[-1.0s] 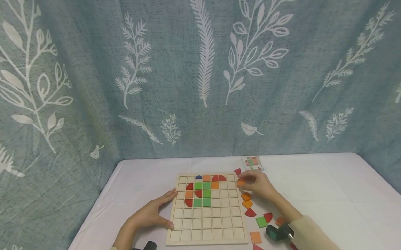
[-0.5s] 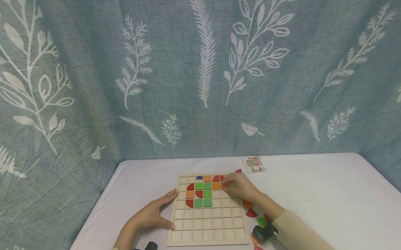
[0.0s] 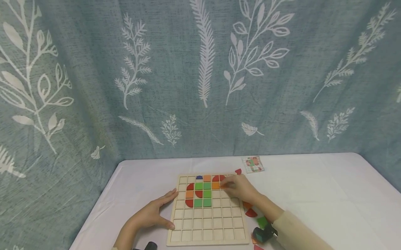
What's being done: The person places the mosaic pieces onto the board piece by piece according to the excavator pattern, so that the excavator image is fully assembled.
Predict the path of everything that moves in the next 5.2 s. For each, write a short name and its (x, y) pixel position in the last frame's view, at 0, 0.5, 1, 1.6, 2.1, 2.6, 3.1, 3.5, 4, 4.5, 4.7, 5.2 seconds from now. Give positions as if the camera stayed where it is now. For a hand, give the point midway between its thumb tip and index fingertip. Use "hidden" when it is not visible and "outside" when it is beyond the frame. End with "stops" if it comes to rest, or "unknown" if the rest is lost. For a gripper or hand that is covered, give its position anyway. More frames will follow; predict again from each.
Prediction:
orange square tile: hidden hidden (247, 197) (250, 201) (249, 199) (226, 196) stops
right hand: (213, 185) (222, 185) (235, 193) (238, 199) (237, 197) (218, 193) (215, 193) (219, 191) (236, 198) (238, 203) (238, 203) (239, 196)

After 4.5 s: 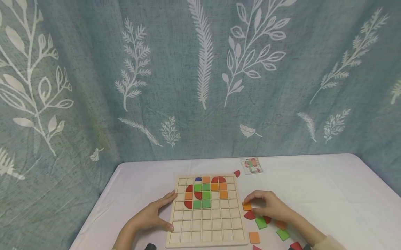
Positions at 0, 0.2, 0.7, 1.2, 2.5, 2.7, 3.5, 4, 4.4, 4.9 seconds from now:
orange square tile: (247, 207) (247, 206) (247, 200) (231, 196) (214, 195) stops
red quarter-circle tile: (249, 216) (249, 216) (249, 216) (249, 216) (249, 216) (249, 216) (248, 215) (249, 216) (249, 216) (240, 209)
right hand: (237, 204) (237, 203) (238, 197) (222, 193) (206, 196) (208, 195) (234, 211) (238, 214) (238, 213) (228, 207)

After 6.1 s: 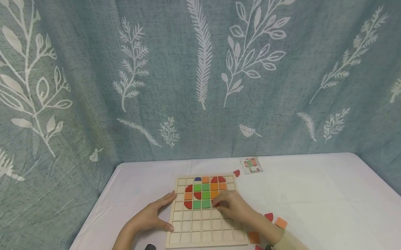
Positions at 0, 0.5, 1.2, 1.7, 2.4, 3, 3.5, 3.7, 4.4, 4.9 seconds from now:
red quarter-circle tile: (269, 217) (269, 217) (269, 217) (269, 218) (264, 211) (229, 204) (224, 203) stops
right hand: (206, 203) (208, 204) (250, 210) (255, 215) (250, 210) (218, 203) (213, 203) (213, 203) (213, 202) (233, 200)

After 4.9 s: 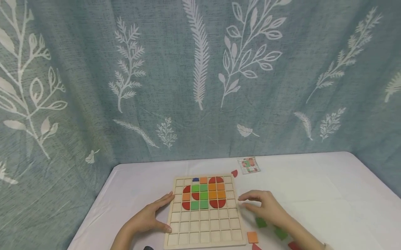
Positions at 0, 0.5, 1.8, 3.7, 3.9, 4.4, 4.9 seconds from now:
red quarter-circle tile: (234, 173) (234, 173) (237, 174) (230, 223) (227, 223) stops
right hand: (231, 200) (237, 184) (226, 173) (217, 222) (216, 223) stops

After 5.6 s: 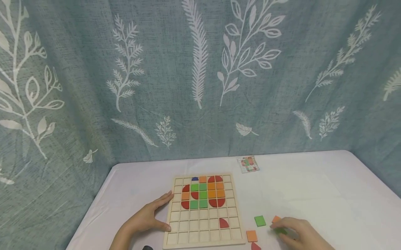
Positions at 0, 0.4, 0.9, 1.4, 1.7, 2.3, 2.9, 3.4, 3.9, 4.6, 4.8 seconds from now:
red quarter-circle tile: (296, 245) (296, 246) (296, 245) (292, 244) (269, 234) (228, 233) (227, 232) (230, 232) (226, 234) stops
right hand: (261, 230) (277, 247) (277, 246) (276, 241) (256, 232) (216, 230) (215, 229) (218, 229) (218, 230) (217, 227) (221, 221)

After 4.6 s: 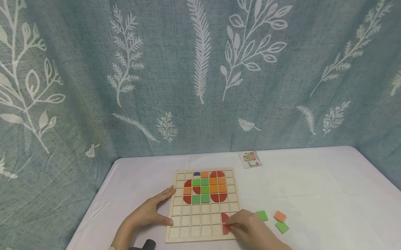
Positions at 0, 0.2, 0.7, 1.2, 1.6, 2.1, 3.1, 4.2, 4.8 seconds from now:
right hand: (219, 222) (223, 217) (219, 223) (215, 226) (216, 222) (217, 215) (217, 222) (220, 215) (249, 212)

